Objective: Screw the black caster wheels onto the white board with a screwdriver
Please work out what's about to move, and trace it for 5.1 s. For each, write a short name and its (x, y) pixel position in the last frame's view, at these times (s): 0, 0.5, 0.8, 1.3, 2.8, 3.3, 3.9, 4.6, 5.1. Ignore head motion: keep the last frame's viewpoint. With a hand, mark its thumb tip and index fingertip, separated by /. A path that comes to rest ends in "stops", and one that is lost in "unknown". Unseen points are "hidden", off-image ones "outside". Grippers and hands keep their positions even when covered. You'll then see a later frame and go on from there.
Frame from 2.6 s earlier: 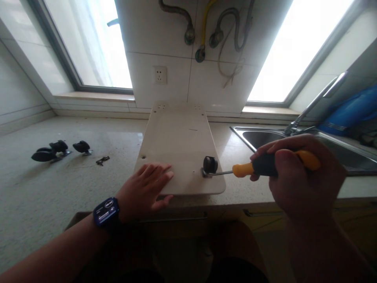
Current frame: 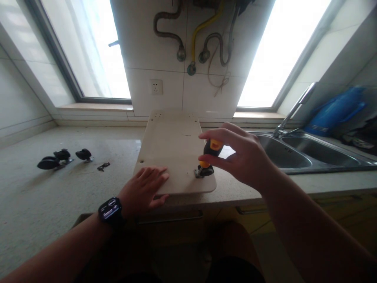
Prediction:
yellow and black screwdriver: (209, 155) (204, 154) (205, 152) (209, 156) (208, 157) (207, 157) (207, 157) (207, 159) (204, 164)
right hand: (201, 157)/(199, 137) (202, 154)/(191, 131) (202, 152)/(194, 129) (207, 150)/(198, 135) (200, 156)/(195, 133) (196, 155)/(199, 147) (199, 159)/(204, 146) (203, 165)/(201, 148) (208, 169)/(188, 152)

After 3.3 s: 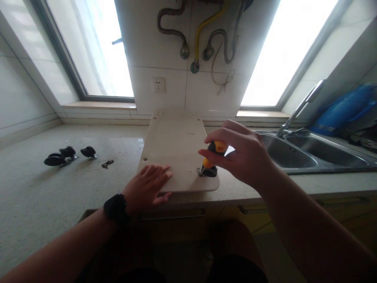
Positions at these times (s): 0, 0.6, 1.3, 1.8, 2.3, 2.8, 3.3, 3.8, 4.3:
right hand: (201, 153)/(204, 145) (204, 157)/(210, 143) (208, 163)/(206, 146) (214, 167)/(194, 150) (212, 160)/(206, 146) (202, 156)/(217, 145) (211, 161)/(204, 141) (210, 163)/(200, 144) (203, 158)/(224, 150)

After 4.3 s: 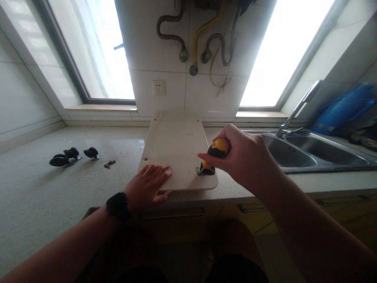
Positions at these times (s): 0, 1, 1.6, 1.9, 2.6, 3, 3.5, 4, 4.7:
yellow and black screwdriver: (213, 154) (214, 157) (225, 154) (231, 149) (223, 156) (222, 157) (223, 158) (220, 162) (211, 156)
left hand: (168, 190)/(171, 176) (169, 190)/(171, 176) (177, 180)/(178, 170) (191, 169)/(196, 157) (198, 168)/(200, 169) (199, 169)/(200, 170) (199, 171)/(200, 172) (199, 169)/(200, 170) (200, 168)/(200, 171)
right hand: (200, 156)/(219, 148) (206, 156)/(215, 154) (219, 147)/(225, 147) (228, 140)/(233, 140) (220, 149)/(223, 149) (219, 149)/(224, 150) (219, 151)/(224, 151) (216, 160)/(219, 158) (206, 160)/(207, 147)

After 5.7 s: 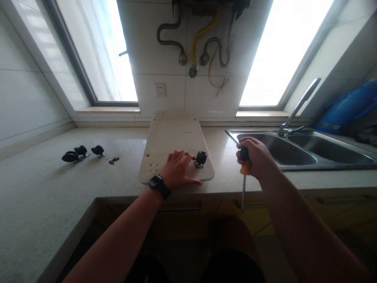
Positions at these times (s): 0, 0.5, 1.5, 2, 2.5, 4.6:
yellow and black screwdriver: (245, 165) (225, 183) (216, 196) (217, 174) (210, 158) hidden
white board: (176, 145) (176, 145) (173, 148) (171, 148) (172, 148) (201, 143)
black caster wheel: (201, 159) (202, 163) (182, 162) (177, 163) (177, 163) (155, 157)
left hand: (202, 185)/(195, 160) (202, 188)/(195, 162) (181, 193)/(178, 163) (188, 189)/(176, 157) (178, 191)/(171, 158) (149, 178)/(140, 147)
right hand: (237, 143)/(239, 142) (208, 163)/(207, 166) (197, 170)/(200, 178) (207, 151)/(205, 154) (202, 141)/(201, 144) unknown

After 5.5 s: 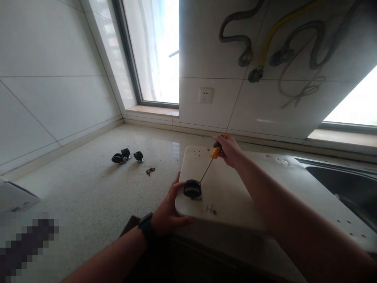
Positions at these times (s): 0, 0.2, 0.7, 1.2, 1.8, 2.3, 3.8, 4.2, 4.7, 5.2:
yellow and black screwdriver: (216, 153) (212, 148) (211, 153) (211, 145) (207, 151) (211, 148) (204, 149) (202, 148) (206, 143) (201, 148)
white board: (259, 192) (247, 182) stops
right hand: (215, 133)/(215, 137) (212, 133)/(219, 135) (211, 131)/(214, 134) (209, 129)/(212, 132) (205, 131)/(209, 134) (207, 132)/(212, 134) (197, 135)/(201, 129) stops

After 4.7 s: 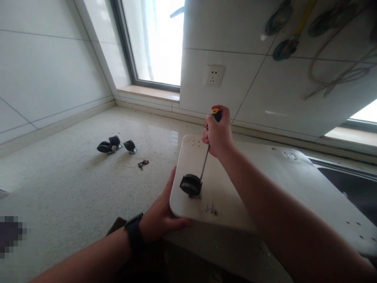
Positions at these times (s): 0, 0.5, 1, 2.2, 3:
yellow and black screwdriver: (211, 138) (205, 143) (209, 143) (212, 142) (225, 135)
left hand: (191, 227)/(174, 168) (191, 229)/(174, 168) (191, 228)/(174, 168) (191, 229)/(175, 168) (161, 183)/(162, 161)
right hand: (201, 121)/(208, 113) (201, 122)/(206, 115) (205, 122)/(211, 115) (208, 124)/(215, 117) (236, 120)/(233, 125)

